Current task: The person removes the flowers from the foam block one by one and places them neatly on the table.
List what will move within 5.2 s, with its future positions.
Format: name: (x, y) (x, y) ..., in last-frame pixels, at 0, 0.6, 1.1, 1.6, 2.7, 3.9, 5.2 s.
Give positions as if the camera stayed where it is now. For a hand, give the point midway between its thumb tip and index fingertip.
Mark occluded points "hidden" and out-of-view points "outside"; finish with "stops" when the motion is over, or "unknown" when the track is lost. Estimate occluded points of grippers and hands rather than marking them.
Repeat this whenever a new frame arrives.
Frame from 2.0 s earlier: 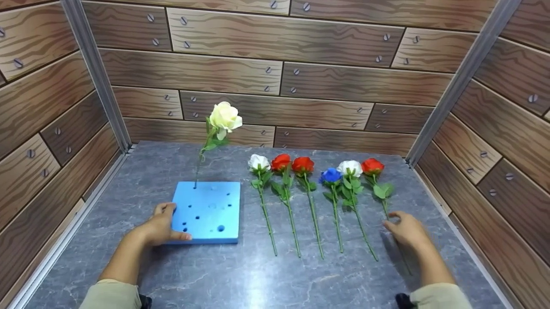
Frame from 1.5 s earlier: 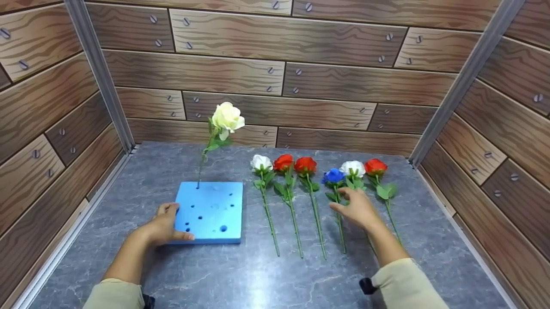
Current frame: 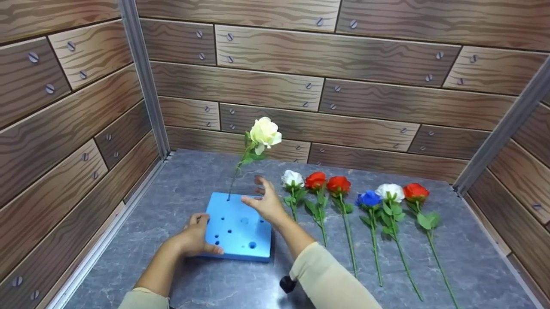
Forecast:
pale yellow rose: (247, 152) (247, 152) (247, 153) (249, 161) (264, 163) (310, 162) (330, 172)
right hand: (258, 189) (240, 186) (240, 190) (238, 193) (246, 188) (284, 188) (308, 207)

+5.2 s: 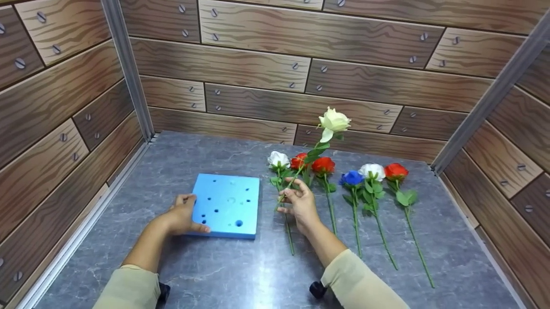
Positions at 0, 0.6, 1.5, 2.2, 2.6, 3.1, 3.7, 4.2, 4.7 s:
pale yellow rose: (315, 152) (324, 153) (339, 159) (360, 168) (379, 175) (399, 183) (417, 192) (436, 199) (444, 205)
right hand: (294, 187) (303, 192) (327, 205) (358, 215) (379, 222) (399, 230) (421, 239) (441, 245) (455, 250)

